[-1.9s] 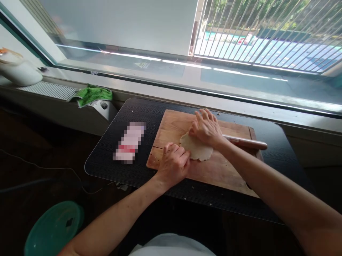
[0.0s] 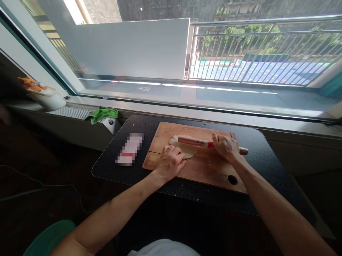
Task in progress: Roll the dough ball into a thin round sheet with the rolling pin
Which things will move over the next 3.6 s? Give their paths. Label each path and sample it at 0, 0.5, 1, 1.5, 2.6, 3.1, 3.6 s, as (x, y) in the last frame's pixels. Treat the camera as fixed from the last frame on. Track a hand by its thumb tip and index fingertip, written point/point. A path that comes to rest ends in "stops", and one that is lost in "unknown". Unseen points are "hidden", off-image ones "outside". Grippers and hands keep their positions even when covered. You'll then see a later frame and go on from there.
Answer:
left hand: (184, 159)/(183, 160) (181, 159)/(183, 158) (182, 160)/(183, 161) (181, 161)/(182, 162) (195, 137)/(194, 126) (194, 135)/(193, 124) (195, 132)/(193, 122)
right hand: (215, 135)/(216, 143) (181, 138)/(182, 132) (182, 139)/(181, 132) (181, 132)/(182, 127) (210, 137)/(210, 131) (210, 137)/(208, 131) (209, 133)/(210, 128)

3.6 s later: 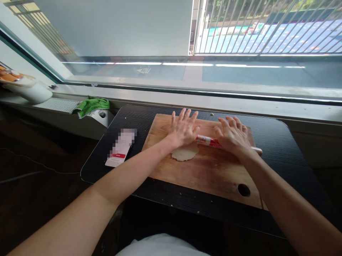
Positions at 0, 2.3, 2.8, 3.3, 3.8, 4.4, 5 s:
wooden rolling pin: (218, 144) hidden (220, 151) (220, 143) (219, 146) (220, 155) (222, 149)
flattened pale dough: (184, 149) (189, 149) (189, 154) (190, 153) (189, 153) (189, 156) (190, 153)
left hand: (198, 126)/(196, 113) (174, 129)/(177, 127) (193, 129)/(195, 120) (195, 120)/(194, 110) (194, 124)/(194, 114) (195, 128)/(195, 117) (194, 124)/(196, 113)

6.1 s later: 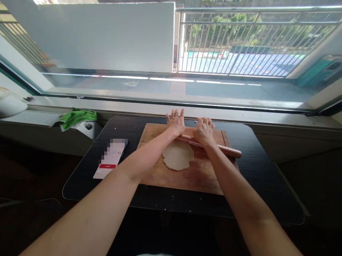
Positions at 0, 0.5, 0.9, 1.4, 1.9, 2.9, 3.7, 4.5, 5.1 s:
wooden rolling pin: (205, 145) (203, 142) (208, 144) (216, 144) (203, 152) (200, 142) (203, 145) (203, 151) (202, 142)
left hand: (180, 123)/(182, 110) (178, 118)/(178, 112) (169, 142)/(162, 144) (175, 142)/(180, 140) (179, 130)/(182, 124) (183, 127)/(182, 119) (185, 132)/(184, 123) (186, 135)/(185, 125) (185, 127)/(183, 118)
right hand: (198, 128)/(196, 121) (195, 124)/(195, 121) (207, 134)/(207, 139) (216, 132)/(215, 136) (202, 139)/(202, 145) (197, 128)/(198, 123) (197, 132)/(197, 128) (199, 133)/(199, 131) (199, 126)/(202, 120)

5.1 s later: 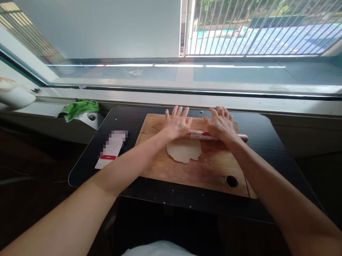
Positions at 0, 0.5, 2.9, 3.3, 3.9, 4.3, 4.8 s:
wooden rolling pin: (208, 136) (208, 133) (221, 133) (219, 139) (213, 152) (212, 147) (214, 149)
flattened pale dough: (184, 149) (183, 147) (176, 141) (177, 144) stops
left hand: (189, 119)/(187, 109) (188, 115)/(185, 105) (187, 160)/(183, 152) (179, 157)/(177, 159) (190, 131)/(189, 119) (192, 131)/(192, 118) (193, 133)/(193, 121)
right hand: (206, 118)/(209, 111) (205, 115)/(212, 107) (231, 126)/(229, 132) (227, 130)/(226, 138) (201, 132)/(201, 125) (204, 128)/(202, 121) (203, 131)/(202, 124)

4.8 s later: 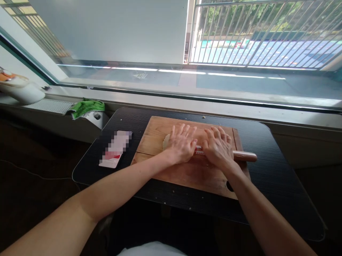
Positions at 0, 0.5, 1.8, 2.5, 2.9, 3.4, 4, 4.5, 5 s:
wooden rolling pin: (214, 152) (215, 149) (215, 151) (214, 144) (215, 146) (216, 142) (214, 136) (225, 135) (222, 141)
left hand: (194, 137)/(195, 125) (195, 131)/(194, 121) (195, 128)/(195, 118) (199, 134)/(198, 123) (200, 136)/(200, 125) (200, 134)/(199, 122) (169, 130)/(165, 134) (177, 141)/(179, 137) (165, 124)/(170, 121)
right hand: (204, 135)/(203, 128) (202, 132)/(204, 124) (207, 128)/(207, 123) (214, 128)/(213, 125) (214, 131)/(212, 127) (213, 131)/(211, 127) (220, 129)/(219, 133) (231, 128)/(229, 134) (226, 133)/(223, 139)

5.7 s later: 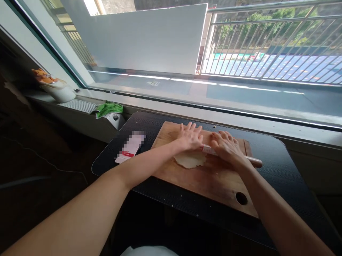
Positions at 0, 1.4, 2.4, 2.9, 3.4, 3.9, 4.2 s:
left hand: (203, 136)/(201, 127) (205, 136)/(203, 126) (204, 131)/(200, 121) (204, 131)/(201, 122) (202, 134)/(201, 125) (202, 136)/(203, 126) (201, 124)/(200, 115)
right hand: (214, 141)/(212, 136) (218, 138)/(220, 130) (217, 134)/(220, 130) (217, 134)/(217, 132) (215, 140)/(215, 136) (217, 142)/(216, 136) (217, 130)/(220, 125)

